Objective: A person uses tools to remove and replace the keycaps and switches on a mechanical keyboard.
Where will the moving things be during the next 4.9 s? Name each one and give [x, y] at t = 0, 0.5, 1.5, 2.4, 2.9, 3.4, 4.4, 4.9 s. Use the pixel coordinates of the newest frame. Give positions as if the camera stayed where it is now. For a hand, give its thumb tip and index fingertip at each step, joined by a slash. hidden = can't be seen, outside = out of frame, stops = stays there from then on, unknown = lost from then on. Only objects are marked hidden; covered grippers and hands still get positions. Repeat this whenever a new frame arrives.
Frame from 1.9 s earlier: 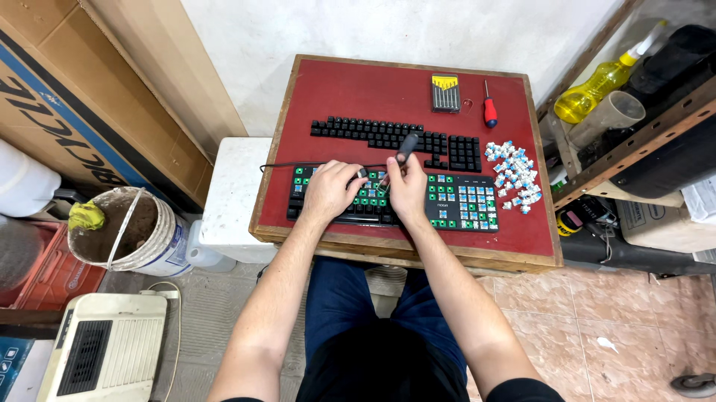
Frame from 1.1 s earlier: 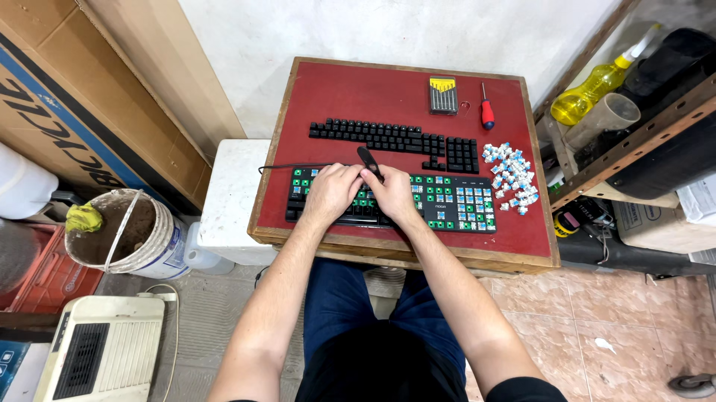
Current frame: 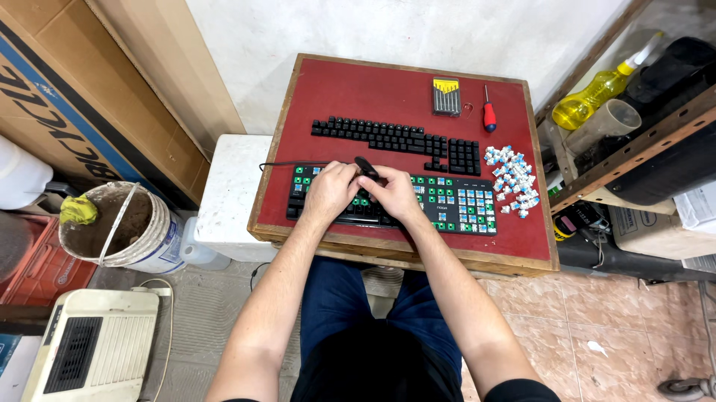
black keycap and switch puller: [370, 171] [371, 165] [396, 148] [396, 149] [398, 152] [412, 155] [448, 154] [353, 177]
left hand: [359, 179]/[358, 170] [355, 178]/[364, 167] [359, 150]/[355, 141] [360, 144]/[357, 142] [354, 165]/[349, 165] [349, 171]/[346, 168] stops
right hand: [357, 178]/[357, 172] [358, 176]/[364, 170] [387, 157]/[385, 158] [386, 157]/[386, 158] [381, 164]/[386, 160] [403, 165]/[406, 163] [444, 168]/[436, 163] [343, 187]/[345, 181]

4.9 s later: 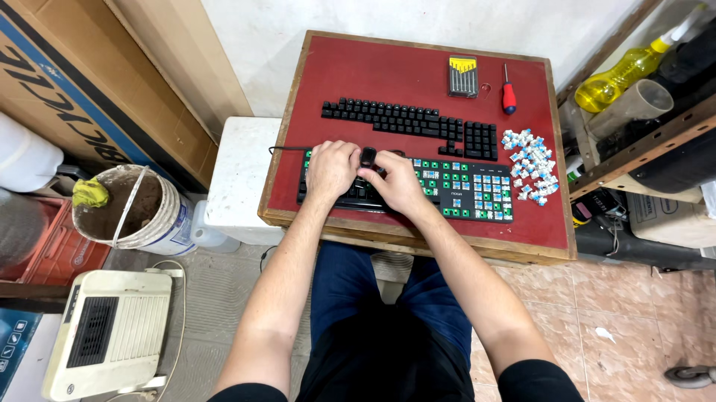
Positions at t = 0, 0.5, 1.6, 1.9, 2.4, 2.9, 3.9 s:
black keycap and switch puller: [368, 160] [367, 163] [419, 141] [418, 131] [380, 143] [375, 148] [396, 129]
black keycap: hidden hidden [364, 162] [363, 155] [364, 163] [359, 162] [358, 130]
left hand: [358, 152]/[357, 152] [358, 152]/[356, 153] [373, 164]/[371, 152] [370, 157]/[369, 145] [372, 158]/[371, 154] [368, 158]/[366, 150] [361, 137]/[360, 129]
right hand: [358, 170]/[360, 165] [358, 171]/[362, 169] [401, 140]/[400, 144] [408, 143]/[405, 144] [371, 152]/[375, 152] [365, 159]/[371, 149] [392, 139]/[392, 142]

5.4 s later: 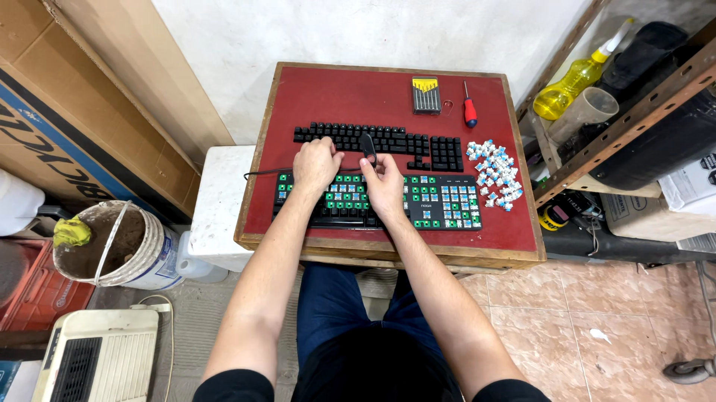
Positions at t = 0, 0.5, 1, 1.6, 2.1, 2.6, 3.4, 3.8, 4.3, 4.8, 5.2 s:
black keycap and switch puller: [369, 151] [373, 155] [450, 163] [497, 158] [365, 164] [326, 185] [347, 156] [373, 159] [380, 160] [360, 166] [349, 171]
left hand: [341, 156]/[332, 156] [333, 171]/[328, 172] [334, 172]/[328, 173] [334, 170]/[327, 173] [326, 166]/[325, 173] [325, 167]/[325, 175] [324, 169]/[324, 173] [342, 192]/[340, 176] [341, 189]/[338, 180] [335, 185]/[334, 176] [335, 185]/[334, 177]
right hand: [364, 161]/[368, 162] [366, 165]/[370, 163] [447, 174]/[451, 173] [499, 170]/[496, 171] [355, 179]/[358, 173] [320, 195]/[323, 189] [337, 167]/[341, 163] [359, 166]/[363, 163] [367, 162]/[367, 161] [350, 171]/[349, 170] [337, 179]/[342, 179]

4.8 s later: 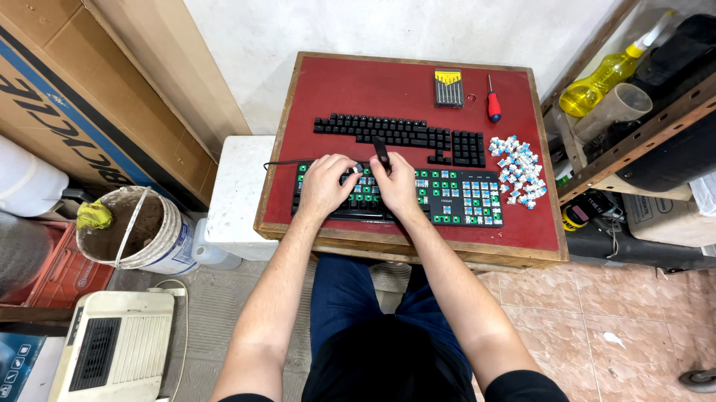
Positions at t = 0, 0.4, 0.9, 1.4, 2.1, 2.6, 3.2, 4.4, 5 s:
black keycap and switch puller: [383, 155] [371, 161] [370, 167] [396, 152] [398, 149] [398, 149] [398, 150] [516, 163] [375, 157]
black keycap: [346, 175] [346, 176] [344, 178] [334, 163] [348, 138] hidden hidden hidden hidden
left hand: [357, 174]/[356, 165] [357, 174]/[357, 166] [354, 173]/[355, 165] [342, 166]/[340, 155] [347, 145]/[346, 139] [347, 141]/[346, 136] [352, 161]/[346, 160] [354, 164]/[349, 163] [339, 150]/[343, 159]
right hand: [372, 160]/[372, 159] [358, 168]/[363, 169] [355, 175]/[358, 169] [377, 159]/[383, 160] [378, 158]/[385, 160] [378, 157]/[385, 160] [377, 160]/[386, 159] [499, 167]/[517, 164] [363, 167]/[362, 163]

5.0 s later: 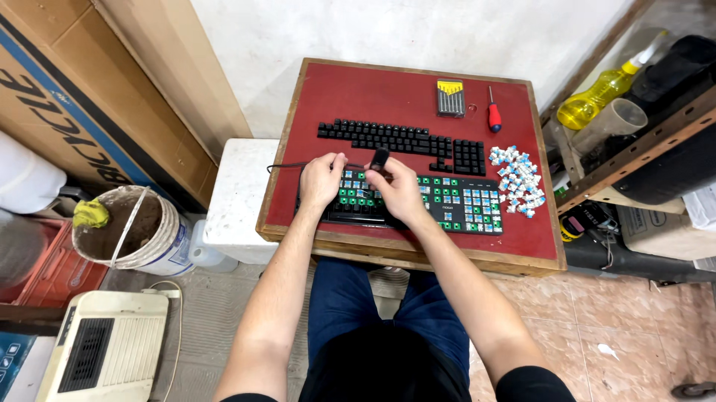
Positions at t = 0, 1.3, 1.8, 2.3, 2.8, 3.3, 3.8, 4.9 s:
black keycap and switch puller: [378, 162] [392, 156] [397, 158] [396, 157] [396, 157] [395, 156] [387, 158] [325, 175]
black keycap: hidden [347, 174] [336, 170] [341, 149] [343, 142] hidden hidden hidden
left hand: [342, 154]/[346, 163] [360, 180]/[360, 164] [349, 169]/[346, 158] [343, 158]/[344, 148] [342, 148]/[341, 143] [343, 145]/[342, 143] [342, 148]/[335, 147] [330, 152]/[329, 163]
right hand: [366, 171]/[365, 167] [374, 157]/[376, 159] [379, 155]/[379, 164] [376, 159]/[377, 168] [376, 158]/[377, 169] [375, 158]/[376, 168] [370, 160]/[372, 169] [320, 187]/[328, 185]

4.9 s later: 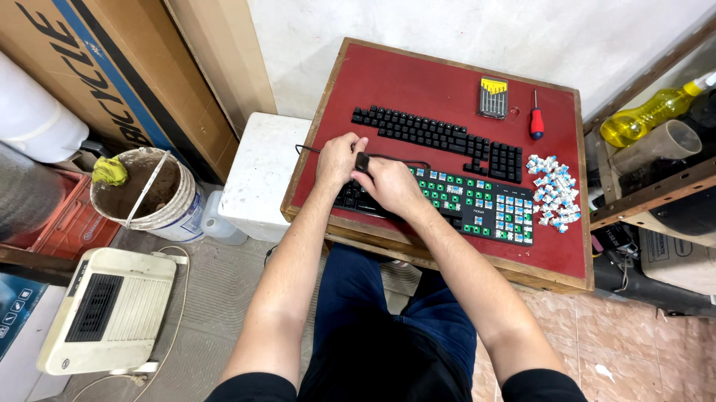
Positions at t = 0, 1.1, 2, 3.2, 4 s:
black keycap and switch puller: [361, 163] [441, 154] [430, 152] [410, 163] [419, 155]
black keycap: hidden [386, 163] [387, 167] [387, 175] [371, 147]
left hand: [367, 140]/[362, 150] [391, 171]/[393, 153] [397, 170]/[399, 160] [397, 170]/[401, 163] [376, 153]/[376, 141]
right hand: [355, 175]/[362, 173] [425, 153]/[424, 160] [424, 163]/[434, 157] [397, 166]/[398, 169] [409, 163]/[409, 157]

